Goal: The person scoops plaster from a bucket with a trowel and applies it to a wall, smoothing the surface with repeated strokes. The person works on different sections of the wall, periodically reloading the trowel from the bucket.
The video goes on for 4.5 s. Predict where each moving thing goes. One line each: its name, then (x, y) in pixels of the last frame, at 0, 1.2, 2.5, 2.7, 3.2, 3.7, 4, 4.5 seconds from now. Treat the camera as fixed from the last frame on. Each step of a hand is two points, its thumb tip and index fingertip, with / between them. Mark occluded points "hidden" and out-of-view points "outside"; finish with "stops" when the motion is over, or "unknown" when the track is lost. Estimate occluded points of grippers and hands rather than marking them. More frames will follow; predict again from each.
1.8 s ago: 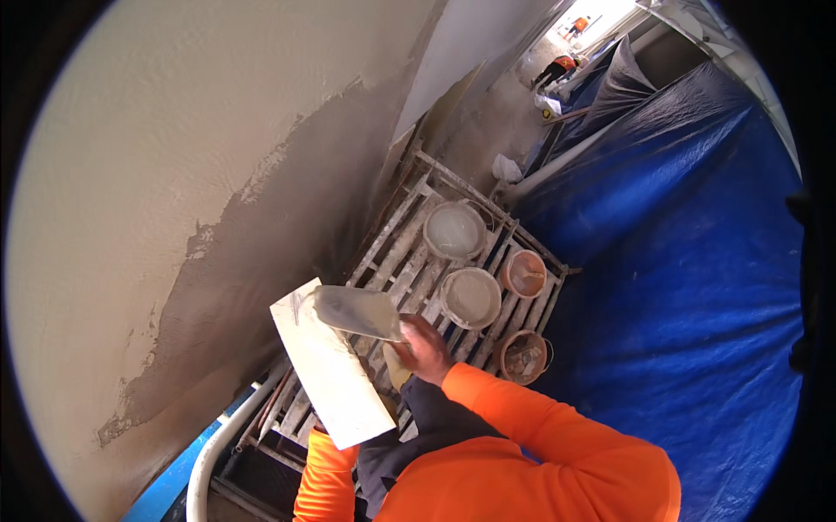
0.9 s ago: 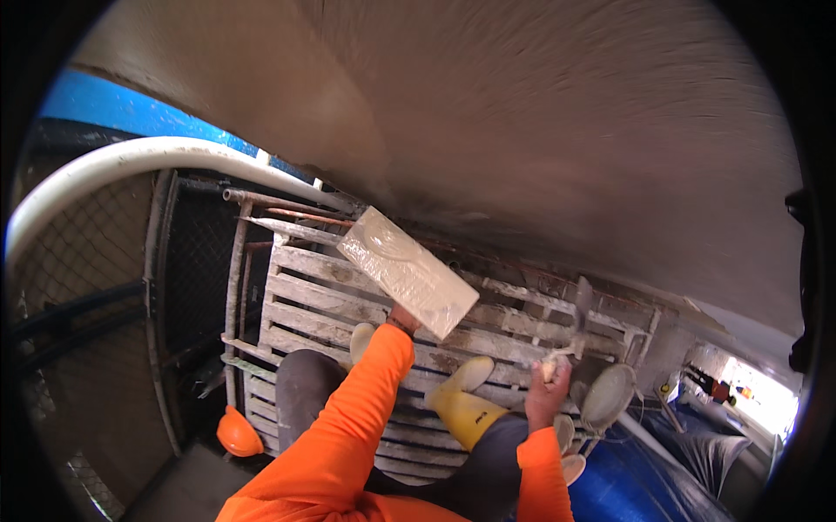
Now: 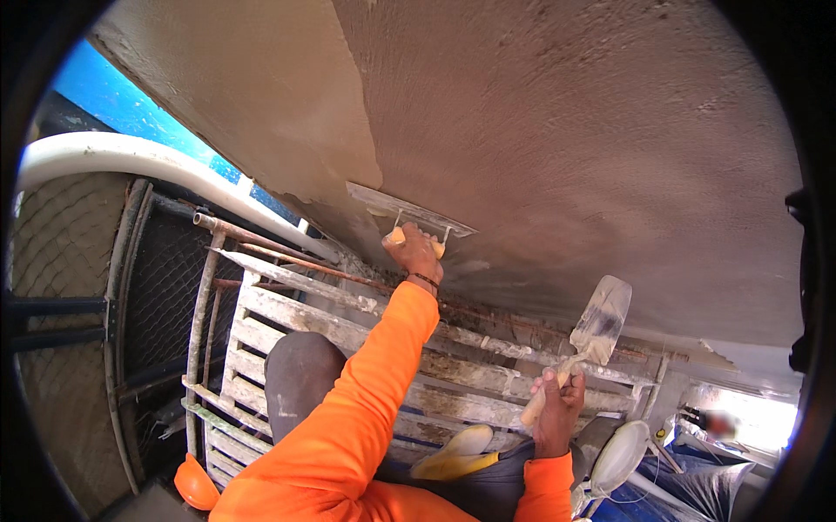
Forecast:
rectangular steel finishing trowel with yellow handle: (410, 213) (518, 349) (554, 488) (559, 500) (587, 475) (573, 434) (489, 340) (420, 269)
round-tipped scooping trowel with wooden handle: (600, 322) outside outside outside (629, 516) outside outside hidden
left hand: (409, 223)/(401, 227) (520, 355)/(525, 353) (565, 481)/(566, 483) (566, 502)/(566, 503) (590, 479)/(591, 480) (572, 429)/(578, 425) (478, 341)/(493, 340) (411, 271)/(420, 260)
right hand: (548, 373)/(561, 361) outside outside outside outside outside outside outside

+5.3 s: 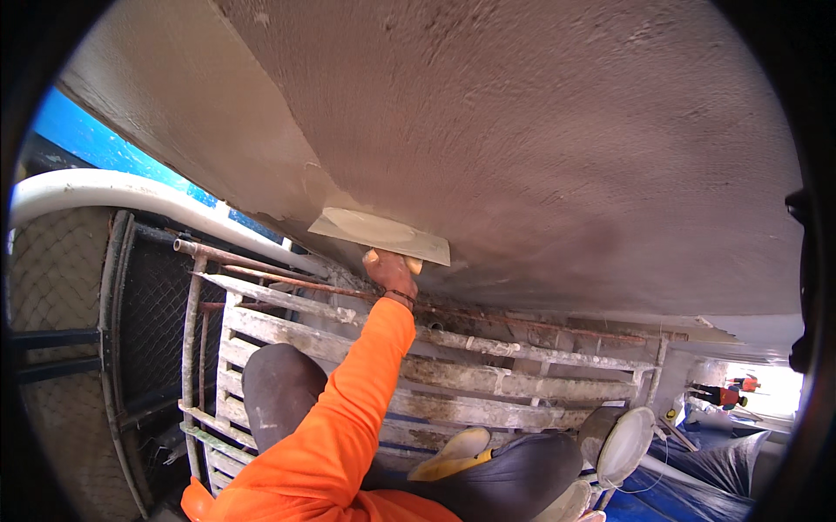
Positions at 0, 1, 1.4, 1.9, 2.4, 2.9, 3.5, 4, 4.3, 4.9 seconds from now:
rectangular steel finishing trowel with yellow handle: (380, 238) outside (555, 38) (518, 263) (452, 254) (370, 257) (374, 230) (356, 185) (327, 94) hidden
left hand: (380, 239)/(382, 240) outside outside (510, 295)/(495, 276) (451, 293)/(430, 274) (382, 378)/(364, 331) (391, 366)/(377, 325) (373, 355)/(359, 334) (372, 354)/(367, 337) (395, 352)/(391, 334)
right hand: (540, 499)/(536, 504) (562, 476)/(557, 477) (506, 521)/outside (504, 398)/(529, 362) (428, 316)/(429, 295) (370, 278)/(370, 261) (371, 259)/(369, 240) (354, 241)/(353, 210) (334, 193)/(332, 142) unknown

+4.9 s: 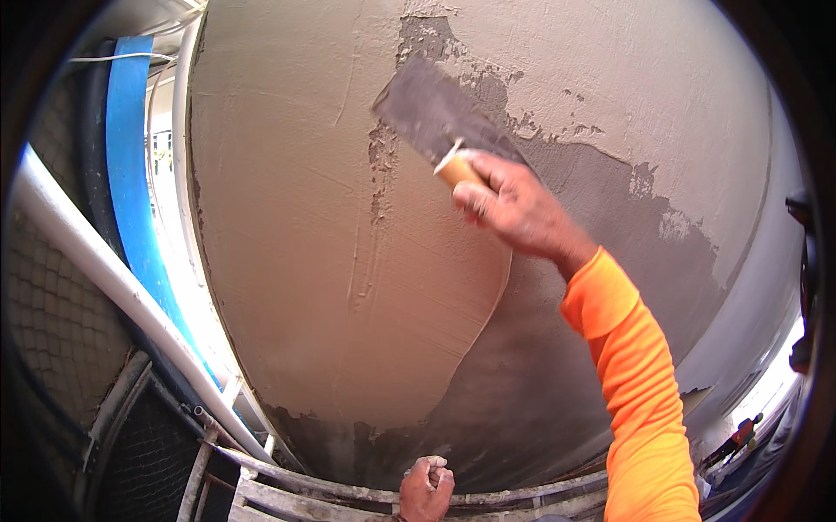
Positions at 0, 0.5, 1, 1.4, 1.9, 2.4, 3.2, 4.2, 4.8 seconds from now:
rectangular steel finishing trowel with yellow handle: (448, 128) (610, 195) (443, 437) (434, 427) (444, 411) (510, 275) (410, 217) (370, 414) (375, 278)
left hand: (448, 472)/(441, 464) (453, 483)/(445, 473) outside outside/(459, 519) outside/(464, 513) outside/(459, 516) outside/(463, 516) outside outside
right hand: (458, 192)/(451, 185) (612, 205)/(603, 185) (446, 462)/(444, 449) (431, 449)/(430, 437) (441, 439)/(440, 424) (520, 330)/(520, 301) (417, 270)/(420, 248) (368, 438)/(367, 425) (375, 330)/(375, 302)

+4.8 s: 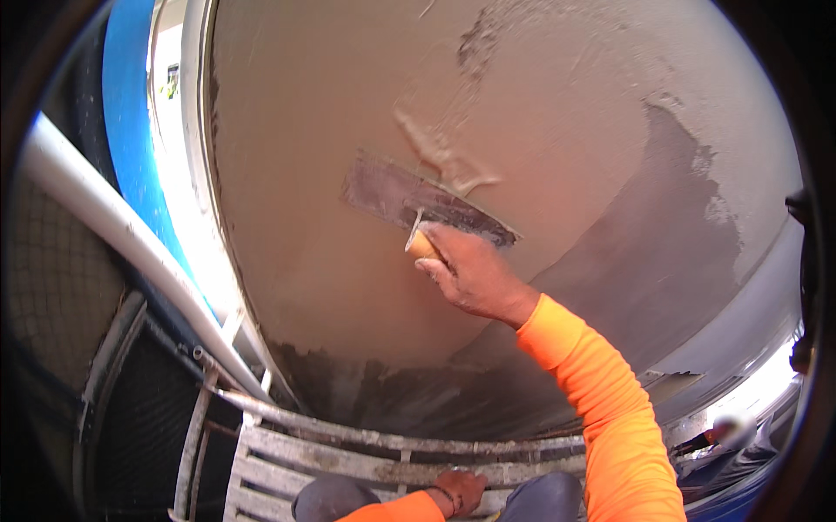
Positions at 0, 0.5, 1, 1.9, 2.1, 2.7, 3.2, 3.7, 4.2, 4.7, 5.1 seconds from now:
rectangular steel finishing trowel with yellow handle: (428, 202) (572, 8) (578, 46) outside outside outside (506, 169) (443, 342) (471, 390) (432, 356) (511, 236)
left hand: (476, 499)/(476, 484) (469, 497)/(472, 475) (465, 500)/(466, 481) (460, 493)/(465, 470) (463, 490)/(467, 468) (463, 493)/(466, 468) (470, 509)/(472, 490) (464, 496)/(463, 490) (475, 495)/(474, 487) (473, 490)/(472, 481) (466, 500)/(464, 482)
right hand: (423, 263)/(425, 231) (556, 3)/(548, 9) (589, 116)/(592, 109) outside outside outside (505, 203)/(521, 187) (441, 361)/(445, 357) (464, 411)/(469, 401) (424, 384)/(431, 372) (489, 286)/(505, 270)

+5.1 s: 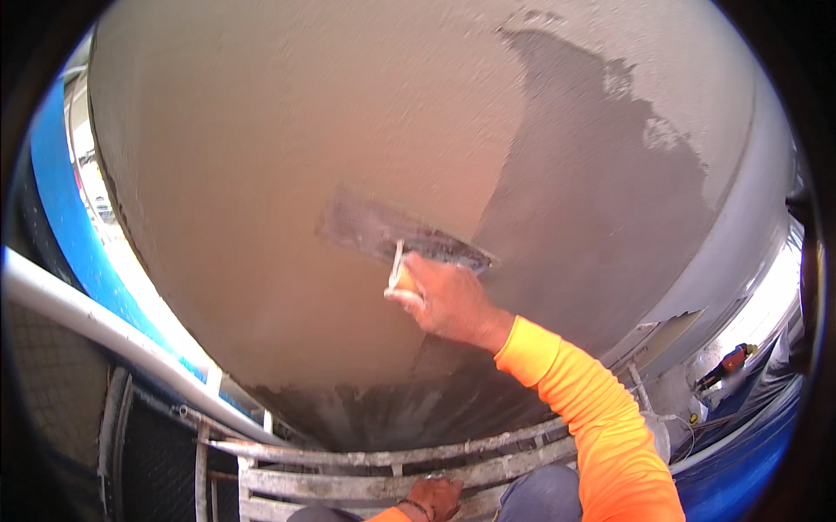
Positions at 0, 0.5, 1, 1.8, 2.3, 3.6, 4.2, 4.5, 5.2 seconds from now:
rectangular steel finishing trowel with yellow handle: (406, 236) (601, 50) (575, 14) (371, 404) (364, 377) outside (586, 238) (496, 431) (493, 446)
left hand: (458, 506)/(454, 488) (457, 506)/(453, 485) (453, 501)/(450, 480) (467, 521)/(466, 516) (467, 519)/(469, 512) (452, 511)/(451, 496) (439, 478)/(430, 482) (477, 441)/(478, 451) (489, 446)/(481, 449)
right hand: (394, 296)/(411, 274) (584, 26)/(576, 49) outside/(547, 7) (377, 428)/(375, 416) (367, 402)/(363, 390) outside (554, 262)/(558, 269) (480, 441)/(484, 435) (561, 428)/(562, 438)

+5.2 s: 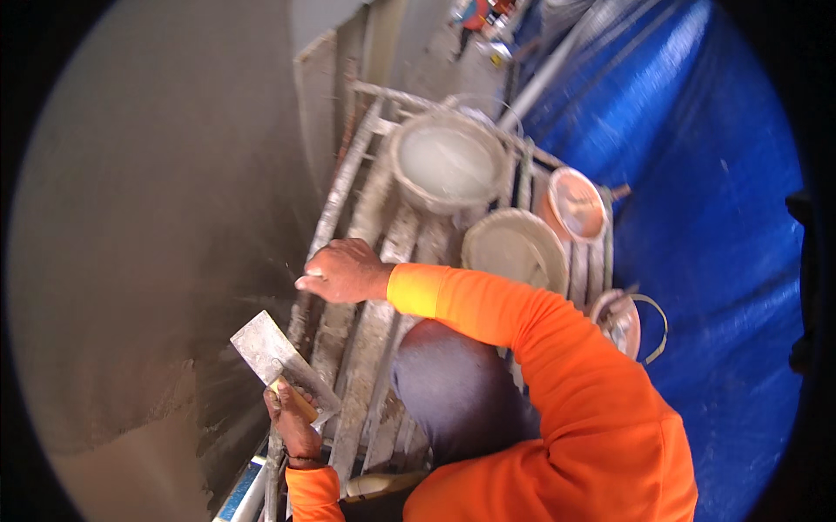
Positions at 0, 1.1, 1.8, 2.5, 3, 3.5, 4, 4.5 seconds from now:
rectangular steel finishing trowel with yellow handle: (285, 369) (306, 351) (318, 369) (335, 365) (298, 364) (328, 322) (474, 270) (506, 258)
round-tipped scooping trowel with wooden handle: (537, 275) (552, 261) (543, 236) (506, 277) (516, 272) (505, 269) (581, 246) (578, 243)
left hand: (279, 382)/(284, 382) (277, 354)/(284, 361) (290, 372)/(294, 379) (307, 371)/(309, 372) (273, 367)/(283, 369) (309, 319)/(328, 310) (454, 265)/(471, 257) (489, 252)/(520, 239)
right hand: (304, 288)/(326, 282) (569, 287)/(568, 275) (553, 239)/(556, 239) (516, 288)/(518, 273) (530, 291)/(534, 283) (527, 300)/(524, 300) (584, 321)/(578, 304) (574, 343)/(586, 305)

